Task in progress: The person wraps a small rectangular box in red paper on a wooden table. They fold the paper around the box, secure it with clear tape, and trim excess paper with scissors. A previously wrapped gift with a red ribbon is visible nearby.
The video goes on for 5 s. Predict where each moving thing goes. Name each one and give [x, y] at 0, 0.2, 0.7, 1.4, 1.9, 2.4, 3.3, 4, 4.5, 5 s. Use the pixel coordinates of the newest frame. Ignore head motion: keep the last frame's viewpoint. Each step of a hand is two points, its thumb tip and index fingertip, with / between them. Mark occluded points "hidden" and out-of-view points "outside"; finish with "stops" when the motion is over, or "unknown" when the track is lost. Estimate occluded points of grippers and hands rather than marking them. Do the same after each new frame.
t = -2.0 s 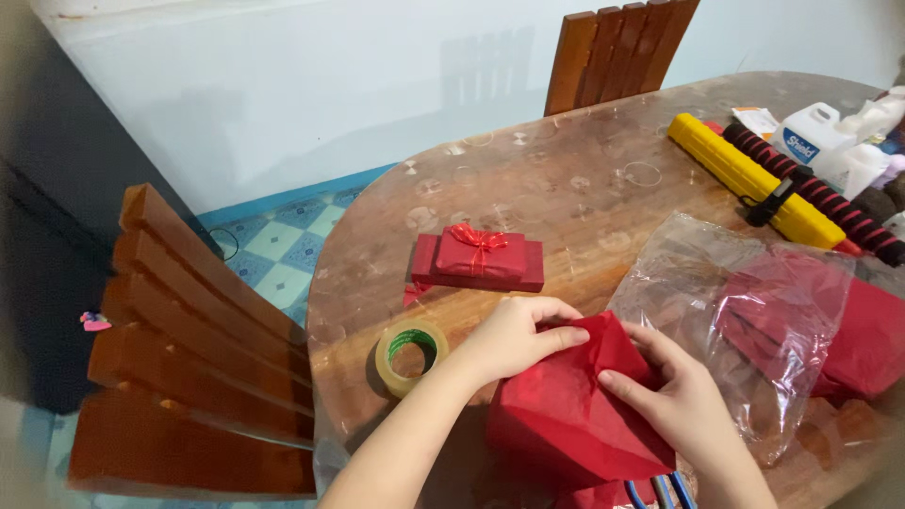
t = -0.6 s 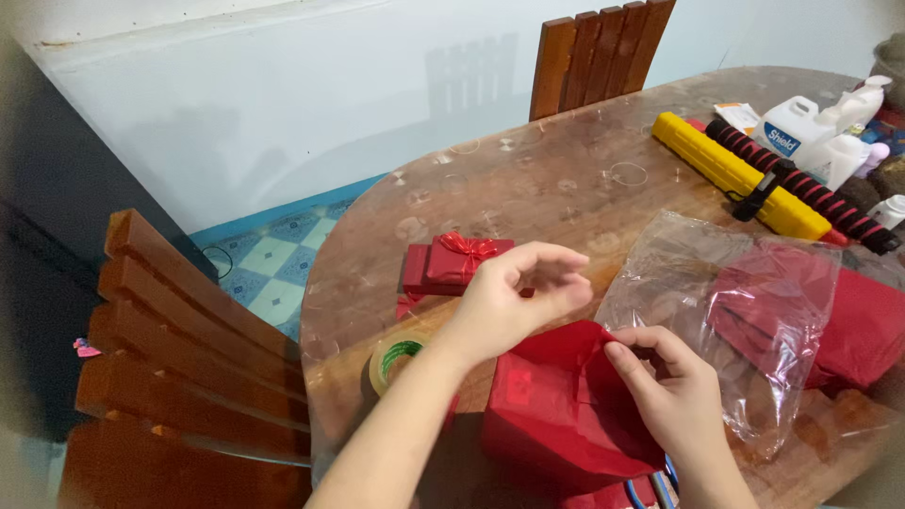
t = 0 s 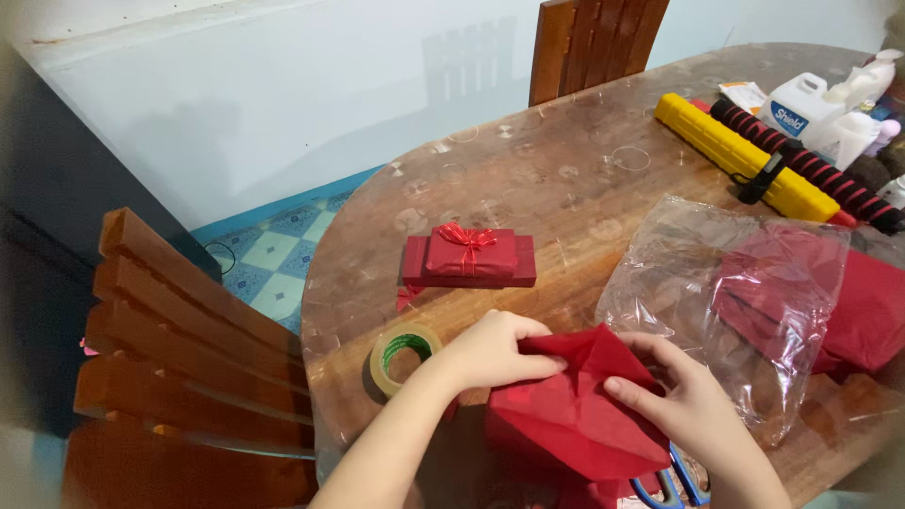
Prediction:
box partly wrapped in red paper: [577, 410] [574, 406] [589, 391] [585, 405] stops
left hand: [554, 370]/[553, 358] [567, 357]/[565, 350] [552, 406]/[601, 424] [536, 419]/[547, 419] [511, 351]/[515, 341] [535, 415]/[564, 395] [546, 448]/[568, 418] [538, 452]/[573, 414] [537, 451]/[574, 413] [511, 403]/[541, 372]
right hand: [609, 385]/[610, 337] [621, 390]/[645, 326] [621, 366]/[629, 328] [607, 369]/[624, 319] [592, 380]/[605, 329] [599, 368]/[598, 351] [559, 366]/[573, 286] [611, 321]/[648, 248] [575, 344]/[602, 264] [572, 341]/[595, 261]

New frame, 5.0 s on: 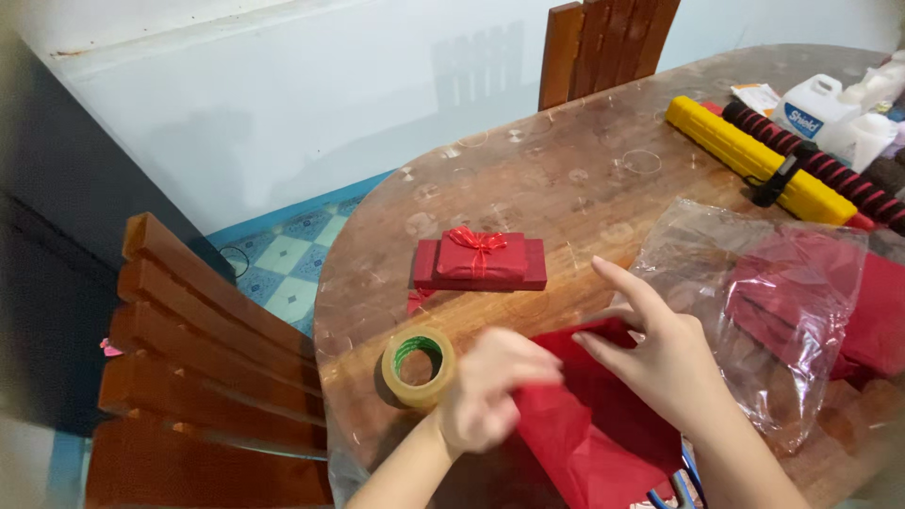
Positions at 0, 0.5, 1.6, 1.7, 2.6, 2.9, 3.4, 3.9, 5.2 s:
box partly wrapped in red paper: [594, 410] [585, 414] [578, 404] [580, 400] [584, 406] [592, 401] [595, 404] [596, 383] [592, 385]
left hand: [520, 405]/[550, 373] [518, 344]/[522, 337] [517, 336]/[516, 326] [516, 335]/[518, 326] [526, 361]/[514, 352] [512, 411]/[530, 395] [541, 416]/[559, 412] [543, 402]/[548, 377] [510, 334]/[504, 320]
right hand: [581, 342]/[603, 261] [564, 351]/[559, 268] [592, 307]/[605, 303] [605, 299]/[613, 291] [604, 504]/[568, 394] [616, 482]/[573, 417] [629, 461]/[592, 415] [621, 434]/[626, 395] [634, 383]/[678, 312]

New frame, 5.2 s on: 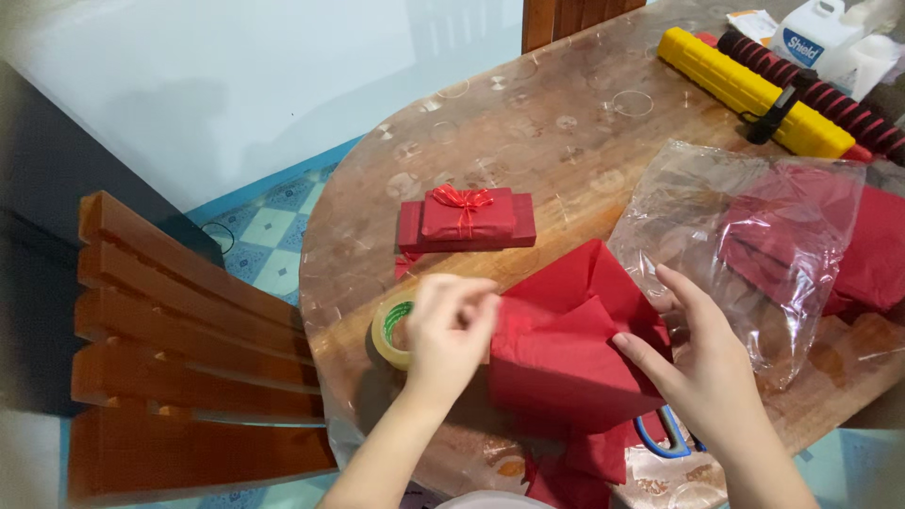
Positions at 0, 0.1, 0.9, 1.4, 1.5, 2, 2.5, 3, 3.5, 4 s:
left hand: [491, 302]/[484, 288] [468, 305]/[459, 298] [540, 396]/[530, 342] [534, 395]/[521, 350] [532, 390]/[519, 344] [535, 393]/[533, 359] [525, 382]/[523, 352] [545, 382]/[527, 336] [581, 392]/[541, 321] [567, 377]/[536, 316]
right hand: [620, 343]/[663, 268] [620, 343]/[665, 268] [595, 418]/[583, 385] [572, 456]/[535, 350] [567, 459]/[537, 341] [559, 443]/[534, 333] [554, 443]/[536, 332] [562, 425]/[549, 321] [573, 413]/[572, 311] [644, 416]/[662, 322]

